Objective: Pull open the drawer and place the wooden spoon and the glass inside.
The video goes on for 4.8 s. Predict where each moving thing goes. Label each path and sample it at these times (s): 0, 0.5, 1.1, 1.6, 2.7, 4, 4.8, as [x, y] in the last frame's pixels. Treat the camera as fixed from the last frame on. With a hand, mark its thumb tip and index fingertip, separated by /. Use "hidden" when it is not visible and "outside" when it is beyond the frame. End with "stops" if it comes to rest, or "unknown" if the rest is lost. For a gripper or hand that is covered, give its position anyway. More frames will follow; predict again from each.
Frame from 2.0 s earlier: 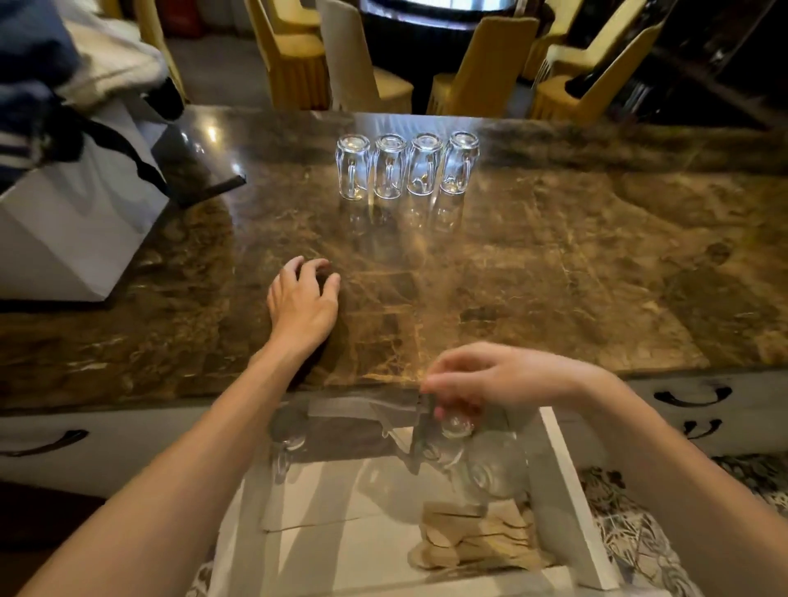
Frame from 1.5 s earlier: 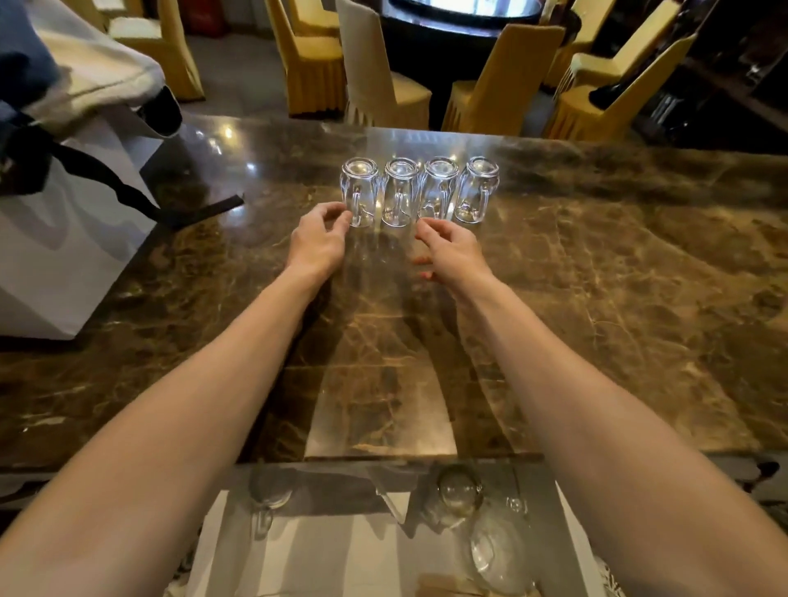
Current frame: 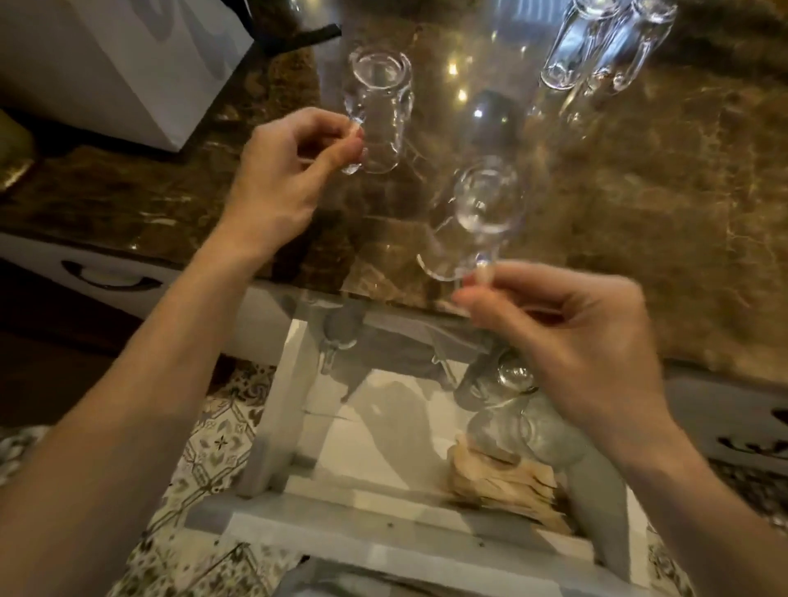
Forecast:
small clear glass mug: [378, 108] [328, 338] [381, 365] [376, 359] stops
small clear glass mug: [474, 219] [394, 401] [417, 359] stops
small clear glass mug: [579, 41] [579, 41] [579, 41] [579, 41] [579, 41] [573, 36] [503, 73]
small clear glass mug: [634, 43] [634, 43] [634, 43] [634, 43] [634, 43] [629, 43] [604, 58]
left hand: [359, 142]/[361, 124] [316, 417]/[326, 387] [379, 410]/[377, 397] [375, 397]/[375, 383] [496, 279]/[508, 272] [608, 59]/[592, 55] [507, 101]/[520, 76]
right hand: [463, 303]/[464, 271] [395, 437]/[395, 434] [397, 387]/[402, 381] [401, 387]/[405, 381] [521, 294]/[507, 286] [619, 61]/[612, 66] [588, 101]/[582, 93]

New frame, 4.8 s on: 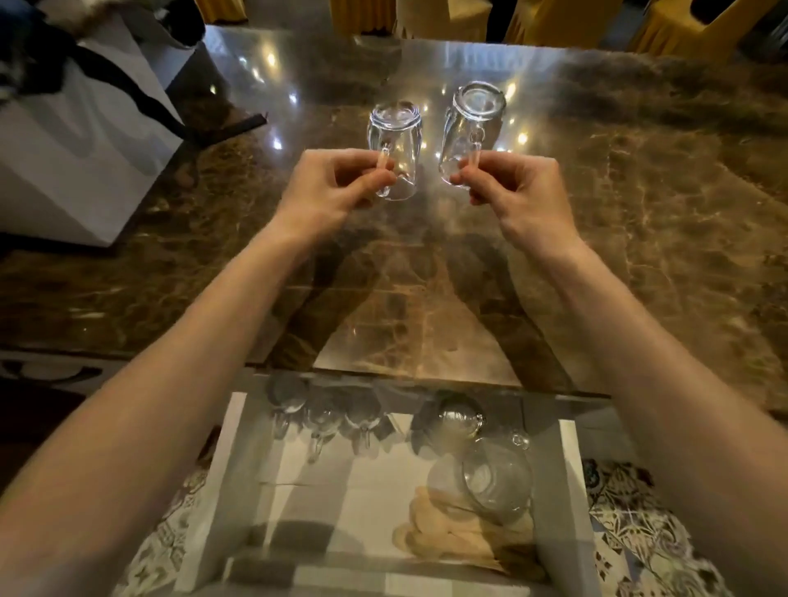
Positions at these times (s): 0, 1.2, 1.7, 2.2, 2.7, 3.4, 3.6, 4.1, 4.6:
small clear glass mug: [394, 150] [306, 498] [313, 493] [289, 484] [285, 481] [281, 502] stops
small clear glass mug: [472, 133] [359, 506] [372, 493] [372, 493] [371, 495] [361, 529] stops
white drawer with black handle: [388, 492] [388, 492] [388, 492] [388, 492] [388, 492] [388, 492] [388, 492] [391, 458] [396, 440]
left hand: [392, 177]/[399, 156] [247, 493]/[287, 483] [259, 471]/[280, 469] [259, 451]/[272, 446] [265, 441]/[280, 434] [374, 309]/[354, 263] stops
right hand: [461, 171]/[455, 165] [394, 524]/[395, 529] [401, 496]/[392, 487] [388, 507]/[386, 479] [388, 501]/[384, 472] [435, 561]/[422, 563] outside outside outside/[404, 589]

